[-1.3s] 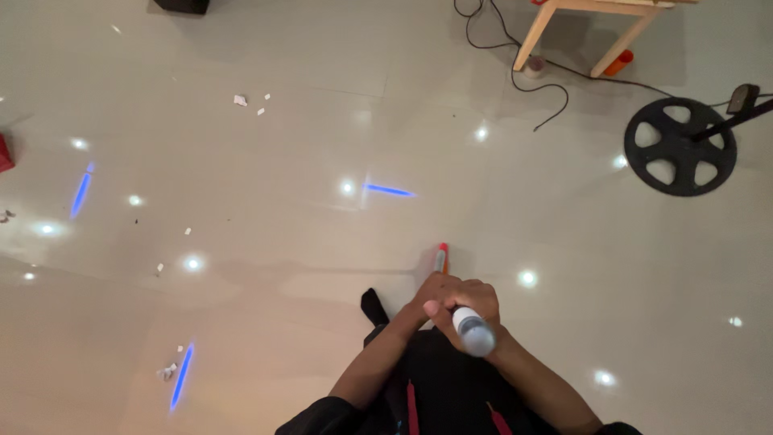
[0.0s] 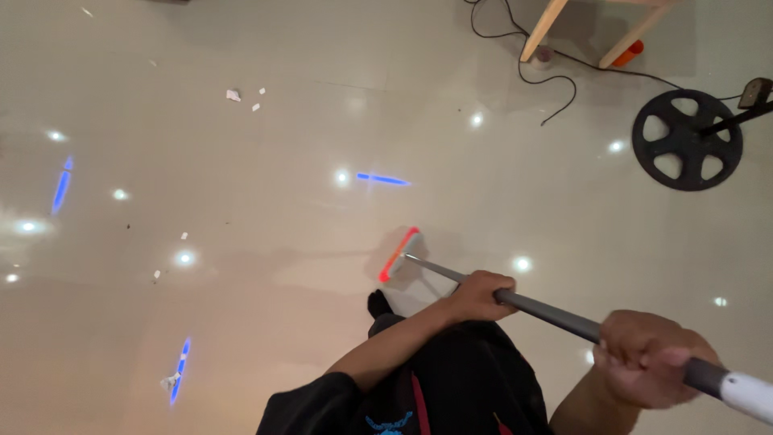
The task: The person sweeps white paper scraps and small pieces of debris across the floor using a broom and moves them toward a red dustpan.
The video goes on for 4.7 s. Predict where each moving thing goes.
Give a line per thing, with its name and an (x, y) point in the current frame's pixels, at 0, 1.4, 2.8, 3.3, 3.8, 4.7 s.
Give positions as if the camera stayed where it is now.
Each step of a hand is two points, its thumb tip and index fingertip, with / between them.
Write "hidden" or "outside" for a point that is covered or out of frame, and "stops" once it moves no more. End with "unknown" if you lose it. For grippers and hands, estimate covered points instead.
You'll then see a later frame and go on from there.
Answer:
broom with red bristles and gray handle: (513, 300) (435, 226) (606, 143) (548, 130) (445, 119) (517, 97)
left hand: (517, 309)/(501, 300) (448, 222)/(429, 237) (604, 176)/(580, 178) (554, 150)/(526, 167) (458, 137)/(437, 154) (519, 120)/(497, 128)
right hand: (675, 358)/(650, 366) (462, 228)/(473, 244) (746, 95)/(723, 110) (608, 83)/(607, 95) (484, 76)/(493, 98) (653, 46)/(655, 61)

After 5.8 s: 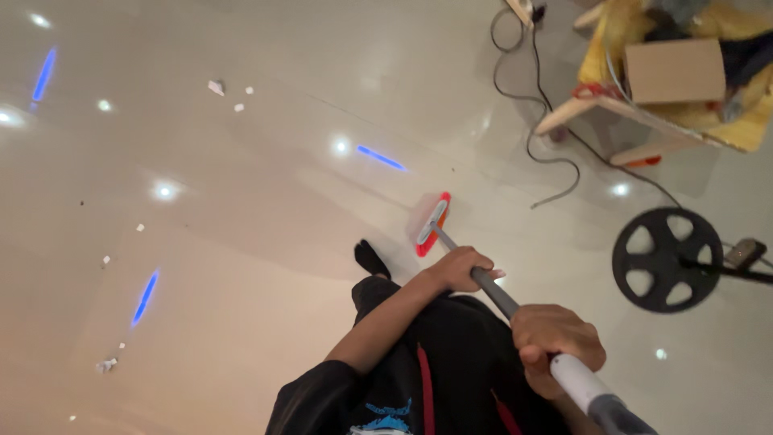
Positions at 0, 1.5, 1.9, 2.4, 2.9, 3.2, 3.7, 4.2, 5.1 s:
broom with red bristles and gray handle: (486, 282) (596, 250) (654, 228) (577, 200) (488, 162) (463, 153) (492, 128) (676, 100) (539, 42)
left hand: (501, 275)/(473, 276) (575, 262)/(564, 256) (642, 241)/(607, 241) (574, 207)/(547, 213) (498, 175)/(477, 185) (470, 167)/(455, 176) (482, 138)/(468, 146) (648, 144)/(635, 137) (531, 82)/(519, 94)
right hand: (529, 349)/(538, 355) outside outside (673, 220)/(667, 229) (568, 159)/(562, 180) (542, 145)/(536, 170) (632, 99)/(617, 136) outside outside

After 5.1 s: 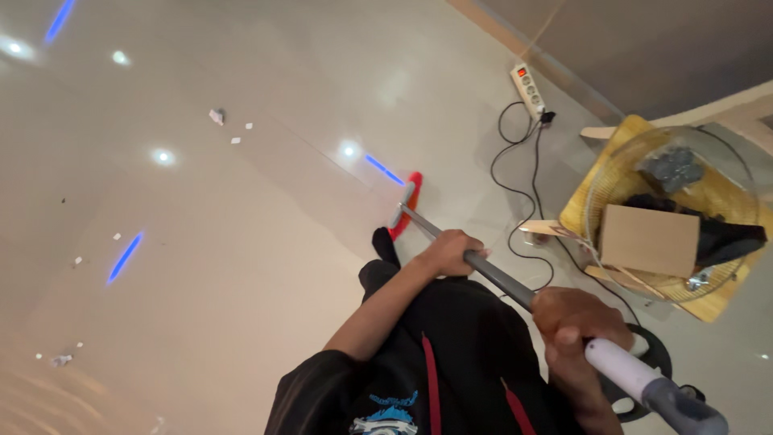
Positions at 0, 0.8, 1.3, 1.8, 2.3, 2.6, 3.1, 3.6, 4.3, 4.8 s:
broom with red bristles and gray handle: (479, 263) (449, 212) (622, 209) (613, 178) (502, 146) (472, 138) (481, 119) (630, 62) (626, 2) (534, 20)
left hand: (484, 255)/(473, 260) (447, 206)/(434, 215) (600, 223)/(588, 219) (581, 201)/(589, 197) (501, 151)/(483, 164) (475, 145)/(462, 157) (476, 125)/(463, 140) (605, 92)/(614, 78) (609, 34)/(590, 55) (532, 51)/(521, 68)
right hand: (564, 339)/(560, 340) (551, 236)/(542, 252) outside outside (625, 139)/(610, 160) (571, 141)/(573, 162) (594, 98)/(593, 118) outside outside outside

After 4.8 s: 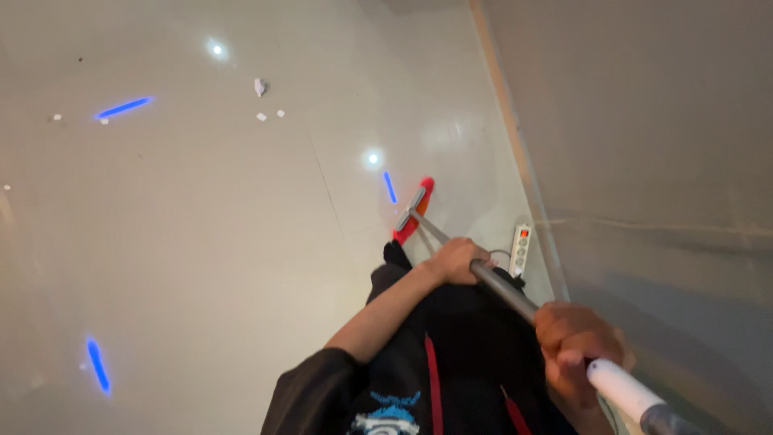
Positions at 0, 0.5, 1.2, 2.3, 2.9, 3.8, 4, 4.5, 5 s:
broom with red bristles and gray handle: (486, 273) (492, 231) (618, 180) (499, 156) (652, 173) (555, 105) (509, 100) (455, 78) (537, 72)
left hand: (493, 267)/(480, 271) (494, 226)/(479, 234) (614, 193)/(601, 180) (504, 156)/(487, 171) (631, 192)/(634, 185) (539, 126)/(534, 128) (504, 111)/(493, 124) (455, 89)/(447, 100) (537, 96)/(532, 91)
right hand: (569, 357)/(567, 355) (611, 284)/(608, 289) outside (622, 165)/(620, 186) outside (725, 80)/(711, 100) (634, 82)/(631, 100) (541, 66)/(541, 81) outside

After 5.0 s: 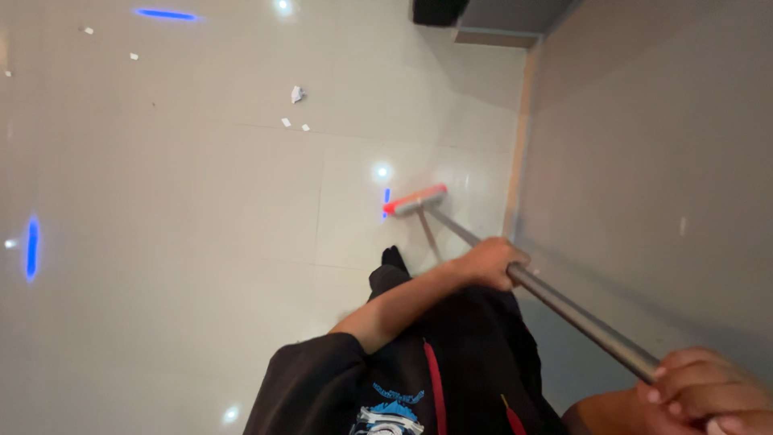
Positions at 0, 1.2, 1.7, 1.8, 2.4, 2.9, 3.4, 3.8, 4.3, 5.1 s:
broom with red bristles and gray handle: (522, 275) (524, 183) (500, 153) (515, 147) (545, 166) (528, 89) (510, 7) (539, 31) (489, 165) (462, 14)
left hand: (518, 279)/(517, 272) (511, 177)/(496, 188) (497, 147)/(486, 152) (510, 154)/(507, 147) (548, 184)/(550, 175) (521, 115)/(518, 114) (497, 21)/(491, 40) (526, 31)/(518, 58) (474, 173)/(479, 186) (440, 31)/(446, 36)
right hand: (706, 411)/(706, 410) (654, 218)/(650, 223) (646, 201)/(639, 207) (703, 186)/(693, 196) (698, 153)/(708, 148) (700, 16)/(695, 34) outside outside (482, 78)/(506, 86) outside

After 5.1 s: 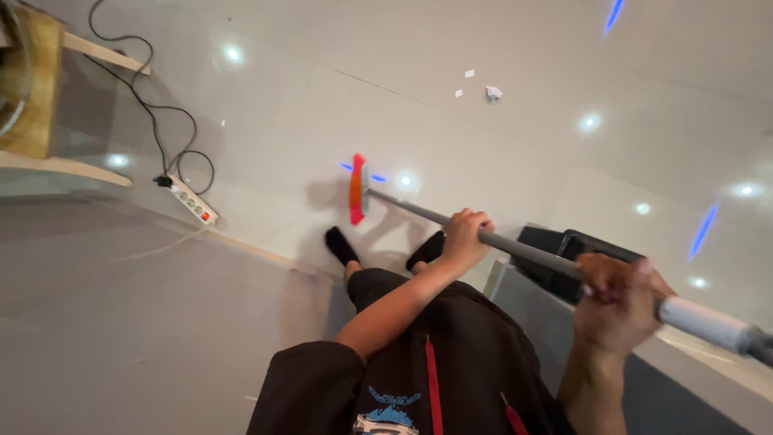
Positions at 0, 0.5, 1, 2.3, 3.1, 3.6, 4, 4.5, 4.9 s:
broom with red bristles and gray handle: (495, 240) (559, 253) (458, 252) (535, 198) (442, 130) (594, 107) (635, 101) (500, 12) (409, 12)
crumpled white paper scrap: (493, 93) (493, 93) (493, 93) (493, 93) (493, 93) (493, 93) (535, 51) (518, 16) (518, 16)
left hand: (494, 225)/(487, 231) (567, 244)/(538, 252) (441, 245)/(434, 244) (539, 194)/(530, 193) (431, 141)/(428, 143) (574, 130)/(571, 129) (617, 123)/(611, 126) (507, 57)/(479, 53) (399, 60)/(397, 52)
right hand: (656, 265)/(610, 300) (759, 327)/(742, 313) (546, 241)/(542, 273) (749, 293)/(696, 309) (561, 79)/(541, 130) outside/(764, 126) outside outside/(705, 13) outside

